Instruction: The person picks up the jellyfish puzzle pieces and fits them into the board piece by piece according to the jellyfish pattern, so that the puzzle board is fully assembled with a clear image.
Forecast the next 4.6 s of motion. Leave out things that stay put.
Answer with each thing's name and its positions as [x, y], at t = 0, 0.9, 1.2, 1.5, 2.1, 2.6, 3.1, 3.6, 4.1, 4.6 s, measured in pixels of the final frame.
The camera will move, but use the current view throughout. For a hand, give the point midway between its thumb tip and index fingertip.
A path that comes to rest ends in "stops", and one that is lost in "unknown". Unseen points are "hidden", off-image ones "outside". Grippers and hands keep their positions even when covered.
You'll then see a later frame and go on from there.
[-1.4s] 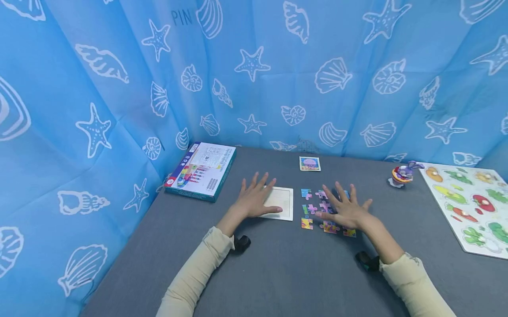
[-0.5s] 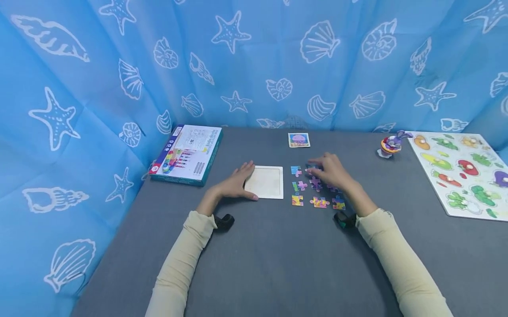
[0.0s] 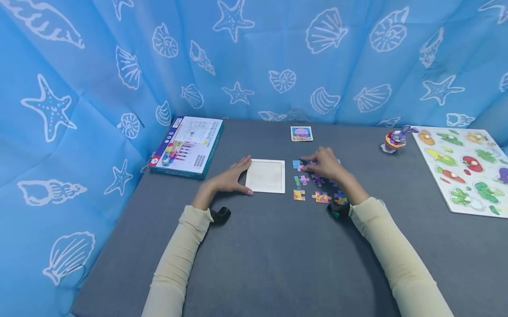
blue corner puzzle piece with pink tab: [298, 165] [264, 166] [260, 166] stops
pink jellyfish head puzzle piece: [315, 165] [315, 165] [315, 165] [315, 165] [315, 165] [315, 165] [315, 165] [314, 163] [311, 161] [274, 162]
right hand: [307, 163] [274, 164] [269, 166] [263, 165] [266, 164] [302, 157] [326, 163] [325, 164] [322, 161] [285, 161]

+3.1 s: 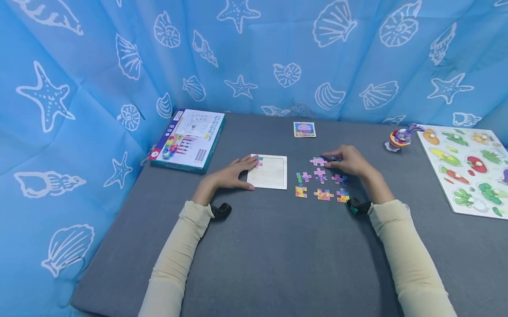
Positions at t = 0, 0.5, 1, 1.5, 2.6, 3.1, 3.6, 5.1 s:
pink jellyfish head puzzle piece: [318, 161] [318, 160] [315, 158] [276, 158] [266, 163] stops
right hand: [330, 161] [328, 161] [325, 158] [287, 158] [273, 162] [275, 160] [302, 154] [346, 161]

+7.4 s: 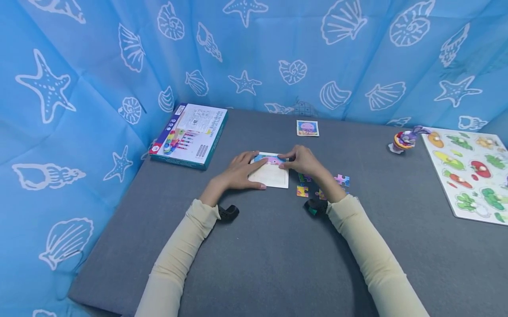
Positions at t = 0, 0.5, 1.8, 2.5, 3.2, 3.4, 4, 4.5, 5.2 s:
green and purple puzzle piece: [304, 177] [304, 177] [304, 177] [305, 177] [282, 163] [268, 164] [262, 164] stops
right hand: [284, 161] [284, 163] [314, 171] [312, 176] [290, 163] [275, 164] [266, 164] [265, 164] [283, 159]

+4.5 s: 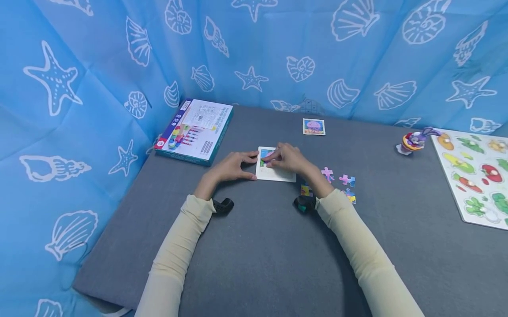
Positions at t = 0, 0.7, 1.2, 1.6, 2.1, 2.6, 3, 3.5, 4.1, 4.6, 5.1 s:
purple jellyfish body puzzle piece: [328, 174] [328, 174] [328, 174] [327, 174] [325, 172] [325, 170] [305, 160] [276, 163] stops
right hand: [270, 162] [289, 157] [327, 166] [336, 175] [334, 173] [332, 170] [312, 162] [287, 163] [281, 163] [281, 163] [313, 159]

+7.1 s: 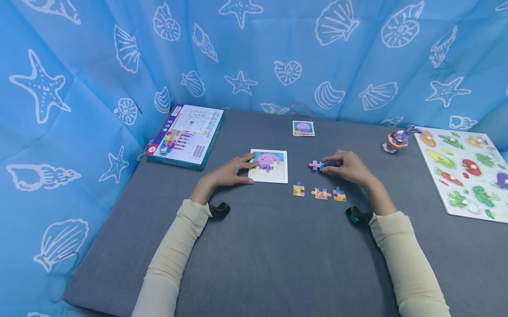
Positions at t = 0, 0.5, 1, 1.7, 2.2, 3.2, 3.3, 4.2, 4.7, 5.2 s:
pink and blue edge puzzle piece: [316, 165] [284, 163] [279, 164] stops
yellow corner puzzle piece: [298, 190] [298, 190] [298, 190] [298, 190] [298, 190] [296, 187] [296, 187] [299, 184] [271, 172] [257, 173]
right hand: [327, 168] [294, 164] [285, 165] [283, 166] [301, 175] [303, 187] [303, 187] [305, 184] [279, 173] [264, 175]

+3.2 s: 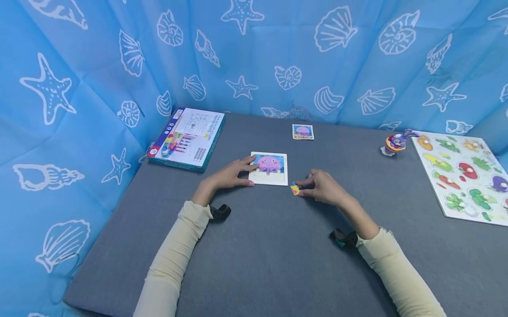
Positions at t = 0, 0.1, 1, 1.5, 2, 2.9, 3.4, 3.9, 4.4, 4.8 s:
yellow corner puzzle piece: [296, 189] [296, 189] [299, 186] [271, 175] [258, 176] stops
right hand: [303, 189] [303, 189] [305, 187] [279, 175] [264, 177] [262, 175] [262, 175] [285, 175] [324, 189] [328, 194]

